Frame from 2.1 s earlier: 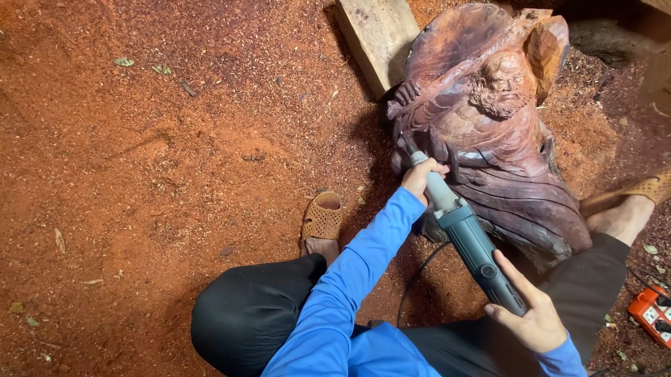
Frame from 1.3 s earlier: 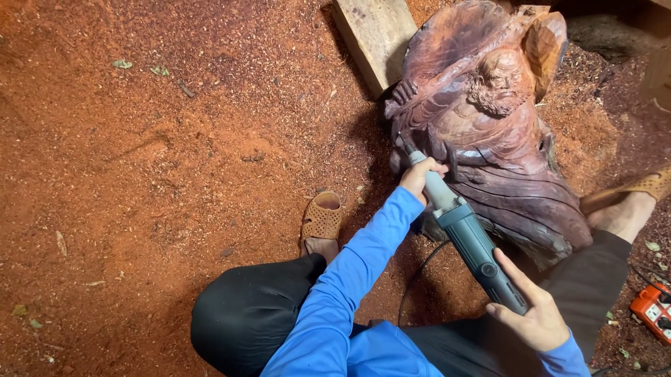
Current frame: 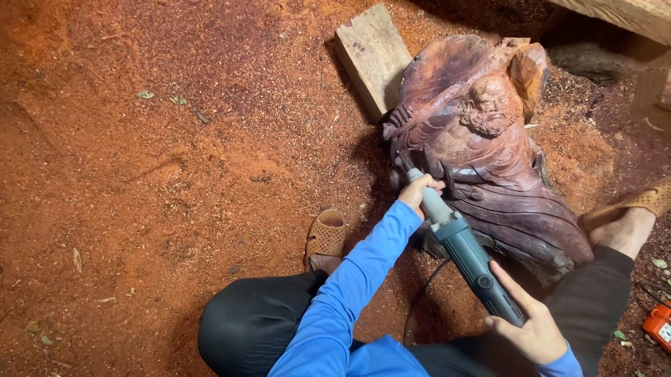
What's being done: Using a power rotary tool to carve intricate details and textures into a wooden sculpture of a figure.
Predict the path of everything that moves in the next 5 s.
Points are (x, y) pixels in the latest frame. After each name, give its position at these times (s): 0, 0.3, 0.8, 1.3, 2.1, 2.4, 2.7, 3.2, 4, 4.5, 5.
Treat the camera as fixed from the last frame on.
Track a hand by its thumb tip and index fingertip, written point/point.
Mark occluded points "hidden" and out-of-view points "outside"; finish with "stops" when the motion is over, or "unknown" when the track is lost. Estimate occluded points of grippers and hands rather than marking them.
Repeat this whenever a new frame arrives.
teal and gray corded rotary tool: (458, 240) (461, 254) (437, 236) (442, 238) (450, 251) (464, 275) (412, 256) (423, 266) (429, 272) (426, 265) (426, 259)
left hand: (437, 184)/(440, 183) (439, 196)/(444, 197) (433, 176)/(429, 178) (434, 181)/(436, 182) (436, 193)/(439, 190) (443, 192)/(438, 189) (378, 174)/(379, 172) (430, 199)/(426, 195) (444, 214)/(443, 202) (441, 206)/(436, 195) (441, 200)/(435, 195)
right hand: (487, 320)/(493, 264) (486, 338)/(495, 283) (446, 313)/(463, 264) (459, 318)/(473, 267) (470, 335)/(485, 278) outside (603, 331)/(591, 308) (433, 326)/(428, 292) (439, 284)/(442, 254) (438, 273)/(434, 250) (437, 266)/(429, 250)

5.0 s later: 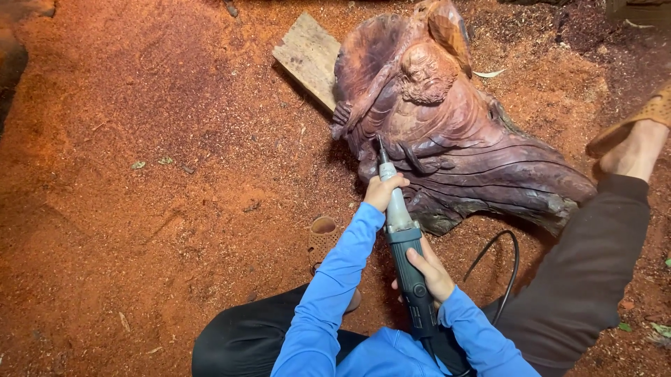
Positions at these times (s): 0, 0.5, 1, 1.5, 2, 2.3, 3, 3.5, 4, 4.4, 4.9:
teal and gray corded rotary tool: (405, 244) (408, 249) (407, 249) (406, 250) (408, 253) (411, 255) (416, 259) (414, 261) (416, 267) (407, 258) (409, 262)
left hand: (406, 182)/(403, 177) (412, 188)/(405, 183) (412, 188)/(402, 186) (409, 189)/(401, 183) (409, 193)/(401, 178) (414, 195)/(401, 186) (421, 200)/(408, 192) (417, 202)/(407, 191) (420, 207)/(418, 194) (415, 200)/(411, 186) (417, 203)/(412, 188)
right hand: (406, 250)/(403, 235) (410, 256)/(406, 239) (409, 257)/(405, 239) (406, 259)/(402, 243) (407, 262)/(406, 241) (412, 265)/(410, 245) (417, 269)/(417, 247) (411, 271)/(417, 245) (411, 277)/(426, 241) (396, 253)/(416, 217) (394, 257)/(409, 223)

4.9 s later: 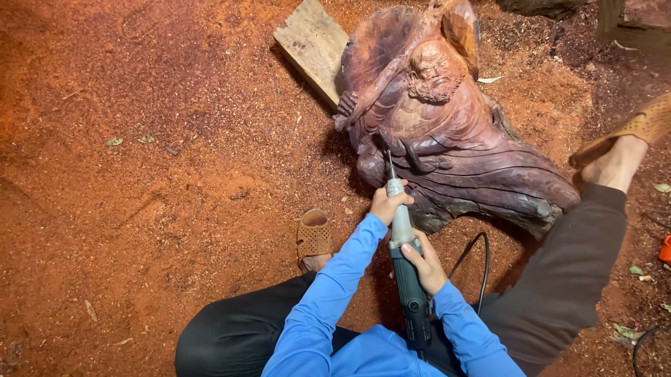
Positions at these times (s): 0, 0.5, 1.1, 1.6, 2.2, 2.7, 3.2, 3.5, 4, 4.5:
right hand: (396, 251)/(410, 218) (395, 253)/(405, 223) (394, 250)/(401, 223) (394, 252)/(397, 229) stops

